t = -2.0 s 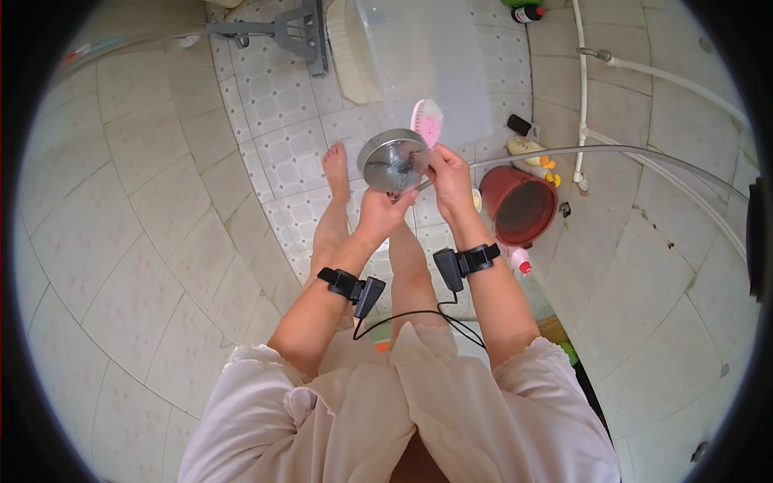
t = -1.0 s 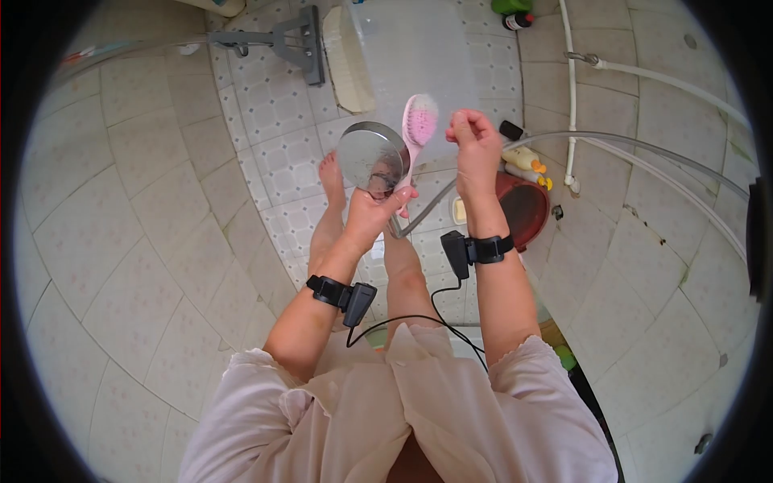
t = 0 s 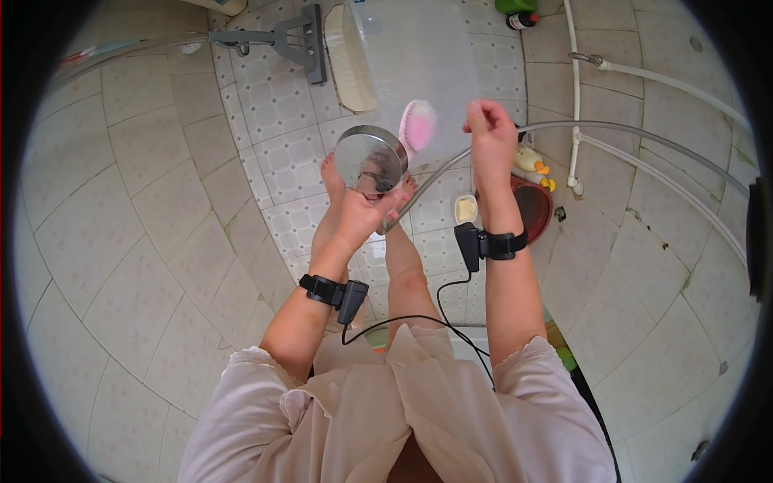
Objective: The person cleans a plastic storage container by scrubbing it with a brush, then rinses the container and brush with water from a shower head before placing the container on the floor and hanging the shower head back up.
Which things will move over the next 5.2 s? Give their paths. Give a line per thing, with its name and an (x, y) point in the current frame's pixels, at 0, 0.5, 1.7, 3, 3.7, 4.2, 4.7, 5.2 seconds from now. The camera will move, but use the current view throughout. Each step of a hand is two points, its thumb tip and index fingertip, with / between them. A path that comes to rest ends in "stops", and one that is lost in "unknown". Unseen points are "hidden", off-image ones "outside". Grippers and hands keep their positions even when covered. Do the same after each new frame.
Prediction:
chrome shower head: (371, 159) (373, 165) (319, 208) (280, 189) (328, 162) (373, 151) (371, 99) (368, 101)
pink scrub brush: (417, 128) (420, 138) (365, 179) (315, 156) (391, 132) (438, 115) (457, 96) (421, 116)
clear plastic storage container with blue handles: (418, 68) (418, 68) (418, 68) (418, 68) (418, 68) (418, 68) (413, 91) (416, 90)
left hand: (401, 196)/(399, 177) (400, 200)/(398, 187) (348, 240)/(345, 220) (309, 209)/(315, 194) (360, 187)/(356, 170) (398, 175)/(393, 167) (389, 121)/(387, 128) (388, 123)/(386, 125)
right hand: (469, 102)/(466, 104) (478, 100)/(470, 103) (354, 85)/(334, 99) (313, 133)/(311, 131) (414, 143)/(399, 155) (438, 132)/(441, 123) (454, 111)/(464, 100) (426, 140)/(427, 118)

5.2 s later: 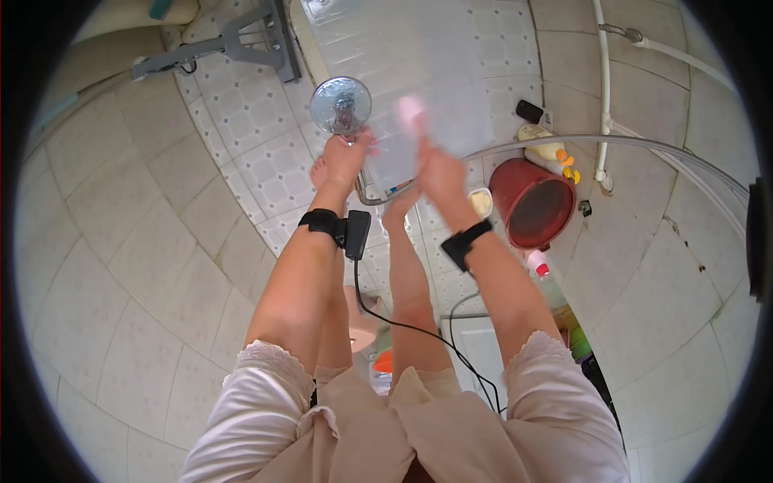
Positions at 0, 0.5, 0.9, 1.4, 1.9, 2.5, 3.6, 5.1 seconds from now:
chrome shower head: (341, 106) (342, 107) (322, 137) (266, 68) (295, 72) (285, 110) (267, 183) (344, 193)
pink scrub brush: (413, 118) (480, 126) (342, 88) (360, 123) (299, 14) (443, 130) (354, 216) (401, 238)
clear plastic storage container with blue handles: (405, 78) (404, 79) (385, 72) (399, 83) (361, 90) (371, 56) (405, 114) (388, 114)
left hand: (370, 132)/(369, 133) (373, 133)/(372, 132) (360, 160)/(357, 157) (306, 78)/(305, 78) (355, 100)/(352, 92) (339, 130)/(350, 132) (329, 186)/(334, 194) (387, 248)/(374, 225)
right hand: (423, 149)/(422, 119) (478, 152)/(487, 126) (355, 121)/(353, 81) (377, 169)/(373, 123) (328, 33)/(332, 26) (459, 169)/(456, 120) (385, 251)/(380, 239) (388, 251)/(397, 229)

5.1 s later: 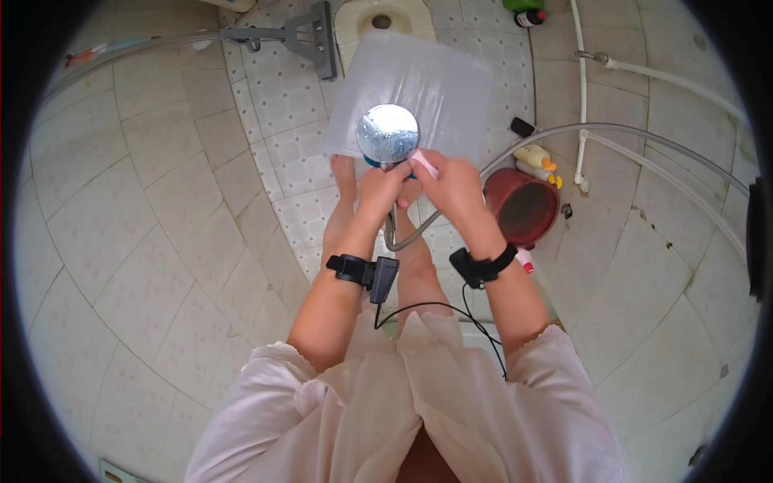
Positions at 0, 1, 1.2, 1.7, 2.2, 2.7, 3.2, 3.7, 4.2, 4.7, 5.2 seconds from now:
chrome shower head: (388, 134) (346, 135) (350, 139) (359, 159) (368, 157) (366, 165) (340, 149) (356, 109) (395, 152) (376, 173) (357, 159)
pink scrub brush: (423, 162) (432, 85) (416, 114) (408, 169) (478, 166) (404, 152) (405, 120) (482, 102) (411, 131) (396, 128) (402, 103)
clear plastic storage container with blue handles: (414, 103) (403, 114) (398, 119) (404, 137) (413, 142) (417, 141) (412, 139) (402, 128) (396, 101) (394, 104) (390, 106)
left hand: (412, 172)/(403, 161) (376, 166)/(377, 171) (375, 167)/(375, 169) (380, 192)/(379, 192) (388, 195)/(387, 196) (387, 197)/(380, 189) (366, 173)/(367, 179) (398, 142)/(397, 148) (405, 183)/(397, 185) (399, 198)/(393, 200) (391, 179)/(389, 180)
right hand: (415, 166)/(419, 160) (446, 102)/(454, 109) (436, 131)/(440, 134) (434, 174)/(439, 173) (478, 189)/(477, 194) (436, 156)/(442, 165) (422, 135)/(427, 148) (488, 126)/(483, 148) (423, 152)/(420, 160) (416, 135)/(417, 148) (417, 116)/(420, 126)

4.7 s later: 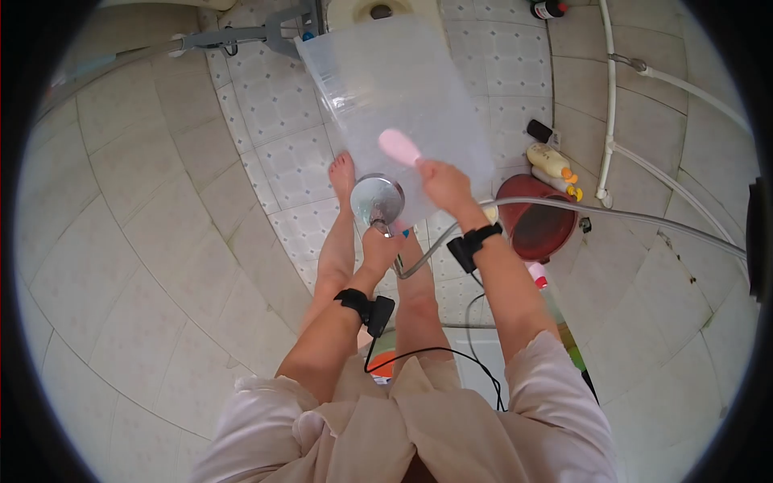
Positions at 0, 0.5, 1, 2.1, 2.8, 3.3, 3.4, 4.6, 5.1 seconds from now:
chrome shower head: (377, 200) (354, 187) (342, 148) (379, 171) (387, 159) (498, 208) (514, 223) (536, 219) (534, 170)
pink scrub brush: (400, 147) (406, 114) (428, 75) (402, 123) (448, 215) (508, 246) (504, 262) (520, 277) (520, 227)
clear plastic storage container with blue handles: (396, 115) (391, 120) (375, 125) (364, 121) (390, 145) (395, 143) (400, 144) (447, 86) (429, 76)
left hand: (404, 231)/(397, 231) (395, 212)/(392, 211) (363, 170)/(352, 163) (388, 212)/(382, 209) (428, 196)/(426, 193) (382, 231)/(374, 217) (395, 233)/(387, 219) (483, 157)/(483, 143) (374, 156)/(361, 134)
right hand: (424, 157)/(425, 171) (425, 132)/(429, 142) (429, 94)/(426, 110) (400, 145)/(403, 158) (425, 247)/(435, 234) (475, 268)/(484, 266) (482, 266)/(491, 263) (498, 279)/(507, 274) (496, 231)/(506, 230)

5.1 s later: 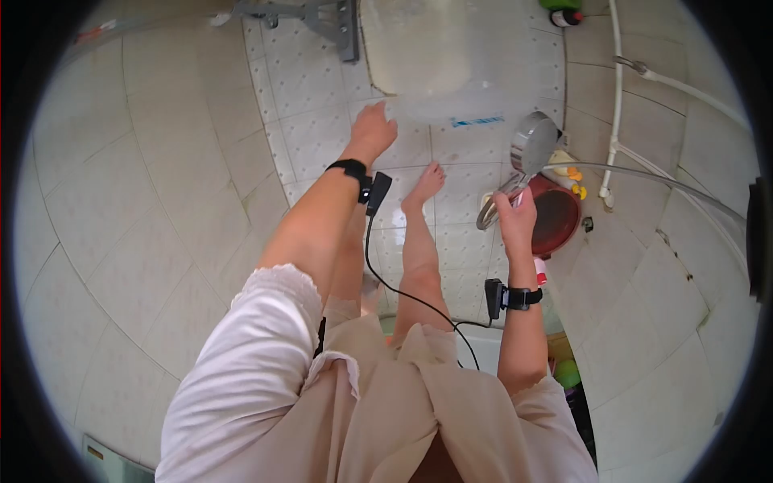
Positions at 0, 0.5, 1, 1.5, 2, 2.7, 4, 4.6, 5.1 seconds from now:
chrome shower head: (534, 142) (553, 123) (511, 125) (541, 113) (518, 130) (398, 195) (378, 155) (369, 146) (300, 217)
pink scrub brush: (519, 193) (525, 124) (497, 133) (512, 129) (494, 170) (438, 215) (405, 201) (399, 187) (333, 210)
clear plastic storage container with blue handles: (447, 60) (458, 63) (466, 68) (452, 76) (417, 106) (384, 134) (320, 165) (323, 176) (325, 175)
left hand: (393, 123)/(383, 105) (401, 90)/(387, 69) (412, 90)/(401, 92) (408, 78)/(399, 83) (325, 153)/(325, 164) (334, 214)/(330, 216) (334, 173)/(333, 178) (351, 209)/(347, 215) (361, 216)/(360, 203)
right hand: (497, 195)/(507, 196) (491, 151)/(498, 151) (475, 170)/(482, 168) (481, 172)/(489, 169) (461, 212)/(469, 206) (433, 251)/(449, 240) (384, 217)/(399, 211) (380, 208)/(395, 203) (341, 246)/(348, 234)

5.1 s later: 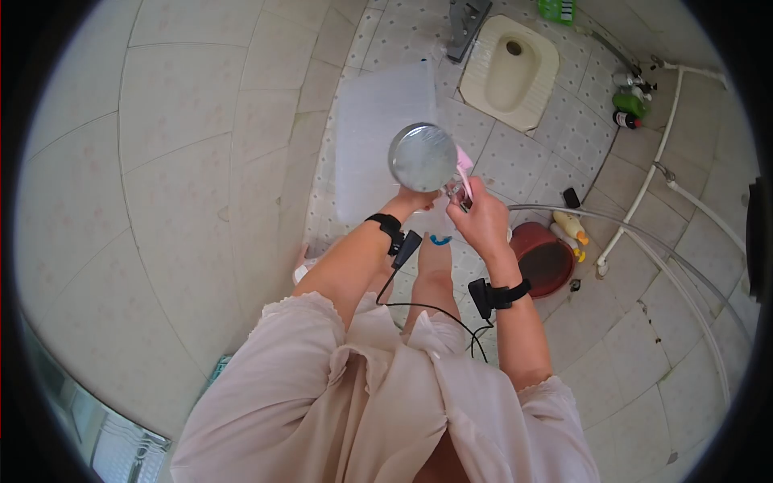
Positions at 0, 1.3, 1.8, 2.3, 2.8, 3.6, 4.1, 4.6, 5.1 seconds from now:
chrome shower head: (423, 157) (510, 212) (500, 182) (451, 173) (368, 184) (379, 168) stops
pink scrub brush: (464, 167) (522, 231) (503, 213) (481, 182) (414, 158) (393, 131) (392, 132) (393, 120) (394, 129)
clear plastic storage container with blue handles: (386, 142) (406, 119) (417, 109) (465, 133) (464, 125) (464, 125) (464, 125) (461, 121) (458, 123)
left hand: (440, 191)/(440, 179) (385, 108)/(378, 113) (396, 141)/(395, 143) (433, 197)/(439, 194) (392, 190)/(394, 190) (396, 173)/(399, 176) stops
right hand: (454, 203)/(465, 195) (497, 248)/(506, 250) (485, 220)/(495, 219) (466, 212)/(478, 208) (423, 175)/(429, 180) (403, 136)/(412, 138) (403, 134)/(413, 135) (385, 143)/(391, 141) (383, 145)/(388, 144)

